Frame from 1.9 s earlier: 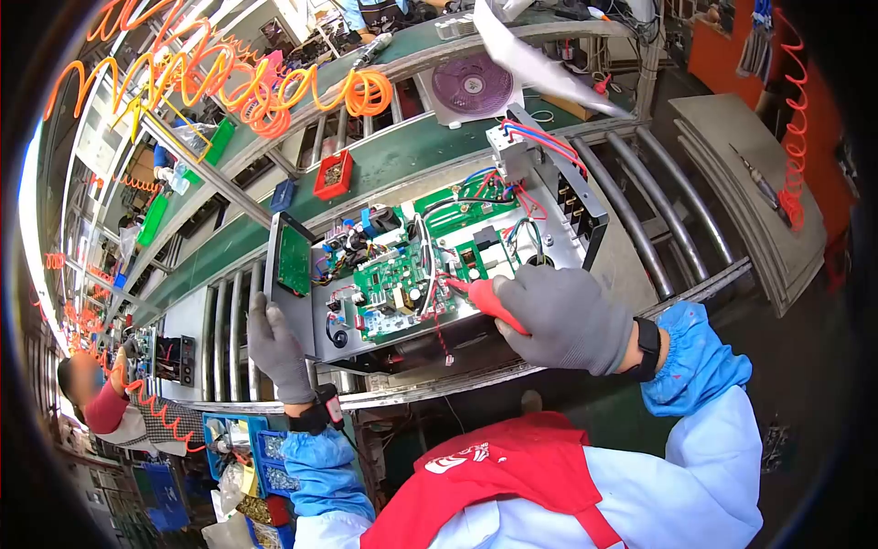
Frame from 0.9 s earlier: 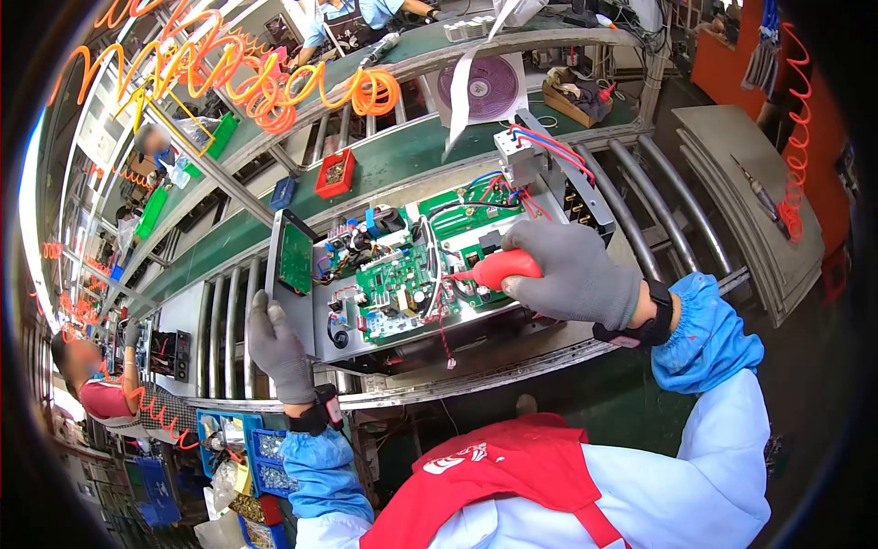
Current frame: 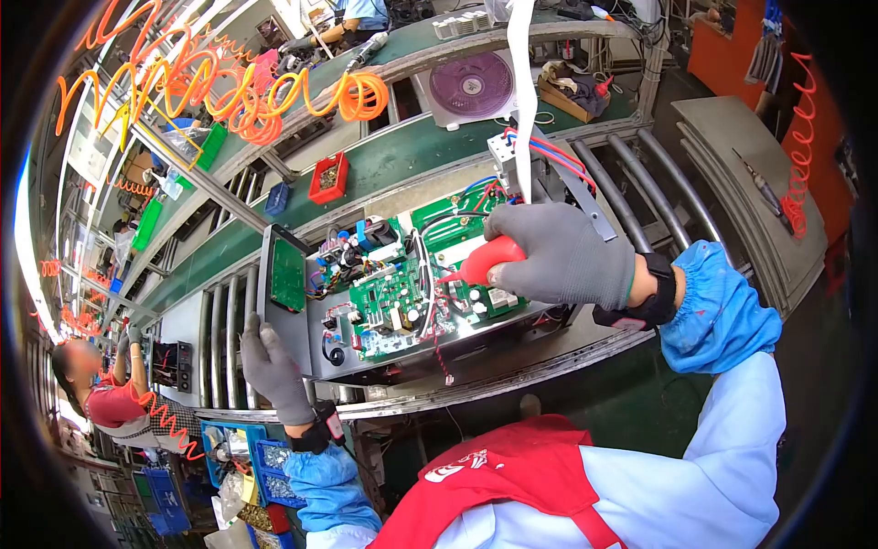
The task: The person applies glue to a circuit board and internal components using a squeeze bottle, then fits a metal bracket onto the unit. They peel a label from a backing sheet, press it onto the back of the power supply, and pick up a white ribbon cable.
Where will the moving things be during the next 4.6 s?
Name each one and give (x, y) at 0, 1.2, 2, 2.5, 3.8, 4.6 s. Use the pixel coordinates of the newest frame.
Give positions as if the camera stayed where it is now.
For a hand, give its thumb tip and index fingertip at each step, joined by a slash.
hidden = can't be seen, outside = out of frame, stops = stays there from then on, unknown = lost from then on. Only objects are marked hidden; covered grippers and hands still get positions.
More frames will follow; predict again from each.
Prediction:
red glue squeeze bottle: (490, 259) (464, 371) (427, 362) (405, 361) (617, 320) (620, 294)
open metal power supply unit with circuit boards: (428, 274) (391, 306) (357, 316) (352, 318) (433, 279) (412, 275)
left hand: (263, 329)/(255, 315) (266, 337)/(254, 321) (265, 338)/(254, 322) (263, 339)/(253, 323) (267, 343)/(254, 322) (272, 348)/(251, 323)
right hand: (505, 268)/(504, 246) (481, 393)/(474, 365) (440, 380)/(434, 362) (420, 373)/(411, 359) (620, 333)/(634, 308) (620, 308)/(632, 281)

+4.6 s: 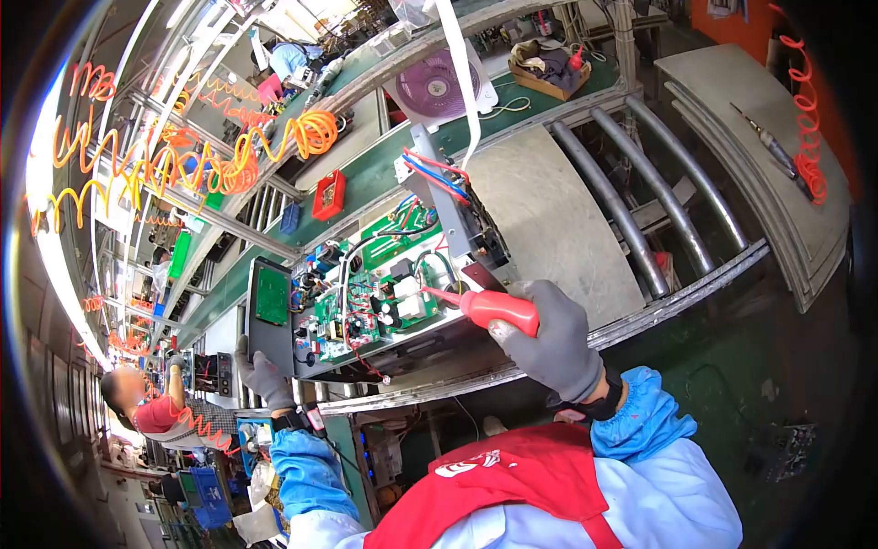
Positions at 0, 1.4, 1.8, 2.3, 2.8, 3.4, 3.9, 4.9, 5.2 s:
red glue squeeze bottle: (497, 310) (474, 303) (466, 300) (520, 293) (396, 135) (449, 165) (371, 289) (344, 315) (391, 237)
open metal power supply unit with circuit boards: (373, 285) (367, 287) (369, 288) (379, 282) (348, 260) (347, 271) (347, 291) (335, 289) (341, 283)
left hand: (259, 354)/(243, 336) (259, 354)/(243, 336) (260, 354)/(243, 336) (244, 349)/(245, 343) (269, 223)/(261, 216) (357, 354)/(368, 357) (265, 374)/(290, 374) stops
right hand: (496, 325)/(515, 295) (478, 325)/(493, 293) (471, 318)/(485, 290) (527, 317)/(550, 266) (390, 152)/(416, 115) (460, 155)/(462, 153) (377, 307)/(377, 265) (354, 324)/(338, 298) (394, 242)/(398, 212)

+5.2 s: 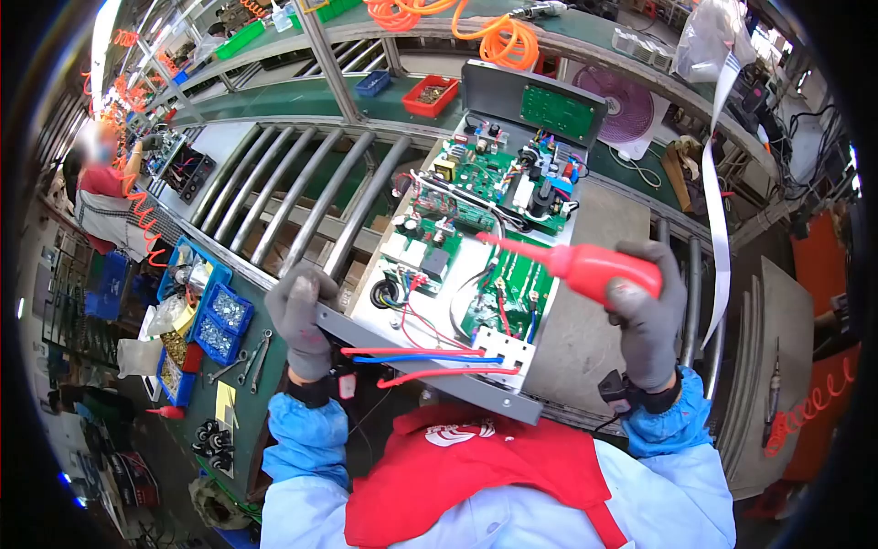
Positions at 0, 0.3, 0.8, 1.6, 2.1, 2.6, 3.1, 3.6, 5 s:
red glue squeeze bottle: (604, 272) (592, 294) (520, 301) (517, 297) (597, 284) (621, 269) (622, 269) (628, 263) (634, 226)
open metal power supply unit with circuit boards: (477, 240) (464, 235) (454, 236) (451, 233) (461, 232) (461, 230) (460, 229) (454, 228) (451, 228)
left hand: (299, 274)/(325, 293) (275, 214)/(293, 233) (276, 211)/(292, 233) (273, 210)/(290, 231) (273, 211)/(291, 232) (268, 212)/(289, 233) (269, 212)/(289, 233) (265, 213)/(284, 235) (266, 215)/(279, 239)
right hand: (614, 289)/(622, 253) (600, 311)/(610, 270) (522, 324)/(531, 287) (518, 318)/(527, 282) (593, 304)/(614, 274) (617, 285)/(637, 264) (617, 283)/(639, 263) (627, 275)/(645, 258) (628, 238)/(648, 222)

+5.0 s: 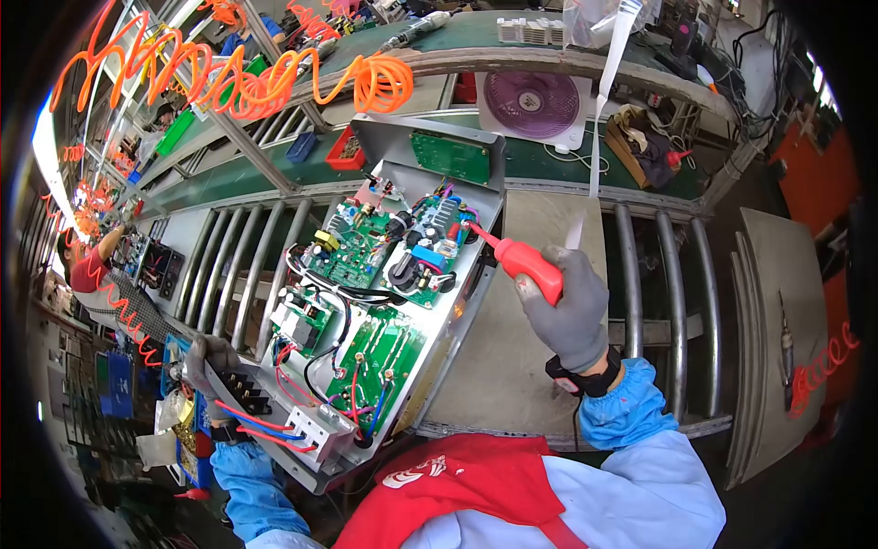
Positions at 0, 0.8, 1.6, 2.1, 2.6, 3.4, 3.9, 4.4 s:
red glue squeeze bottle: (528, 266) (392, 264) (396, 259) (400, 254) (399, 251) (405, 251) (434, 245) (508, 255)
right hand: (524, 282)/(546, 257) (394, 278)/(399, 245) (399, 271)/(403, 240) (406, 267)/(407, 235) (406, 262)/(407, 231) (408, 262)/(410, 233) (433, 257)/(445, 224) (529, 245)/(525, 242)

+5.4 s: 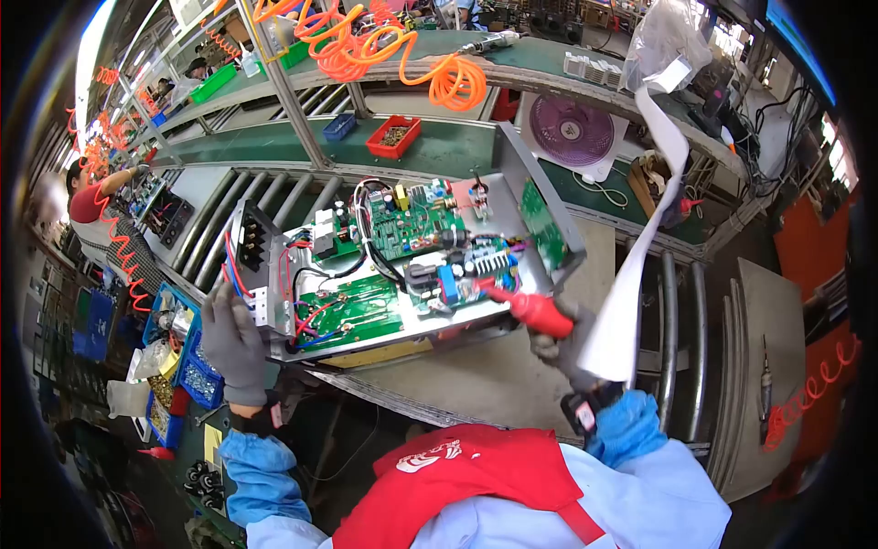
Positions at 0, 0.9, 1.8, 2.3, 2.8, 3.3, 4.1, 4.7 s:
red glue squeeze bottle: (540, 314) (506, 212) (509, 211) (506, 209) (524, 218) (515, 220) (432, 261) (384, 240)
open metal power supply unit with circuit boards: (395, 274) (397, 274) (396, 271) (397, 268) (398, 271) (395, 269) (379, 274) (352, 284)
left hand: (237, 302)/(228, 282) (222, 286)/(216, 276) stops
right hand: (552, 304)/(534, 311) (502, 222)/(519, 198) (504, 219)/(522, 196) (500, 218)/(515, 193) (521, 227)/(533, 199) (511, 227)/(526, 206) (431, 281)/(455, 236) (382, 239)/(406, 218)

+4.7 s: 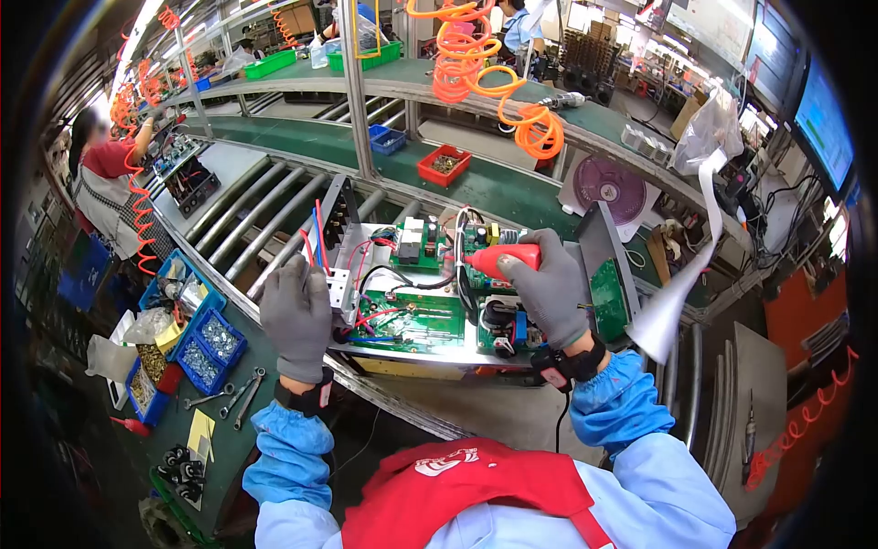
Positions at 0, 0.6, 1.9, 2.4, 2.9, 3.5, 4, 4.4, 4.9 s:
red glue squeeze bottle: (502, 261) (499, 258) (492, 256) (531, 251) (496, 238) (482, 239) (496, 244) (570, 359) (539, 446)
open metal power supply unit with circuit boards: (460, 295) (461, 295) (460, 296) (466, 296) (464, 293) (465, 294) (463, 293) (461, 296) (470, 316)
left hand: (314, 273)/(302, 258) (313, 274)/(302, 257) (318, 272)/(302, 259) (310, 273)/(298, 260) (313, 273)/(298, 261) (314, 274)/(297, 262) (302, 288)/(297, 267) (308, 290)/(300, 270) (535, 450)/(536, 452)
right hand: (506, 260)/(523, 246) (499, 260)/(515, 243) (490, 260)/(508, 241) (538, 246)/(549, 233) (499, 236)/(516, 222) (480, 243)/(499, 227) (498, 244)/(515, 237) (586, 361)/(589, 351) (562, 442)/(547, 446)

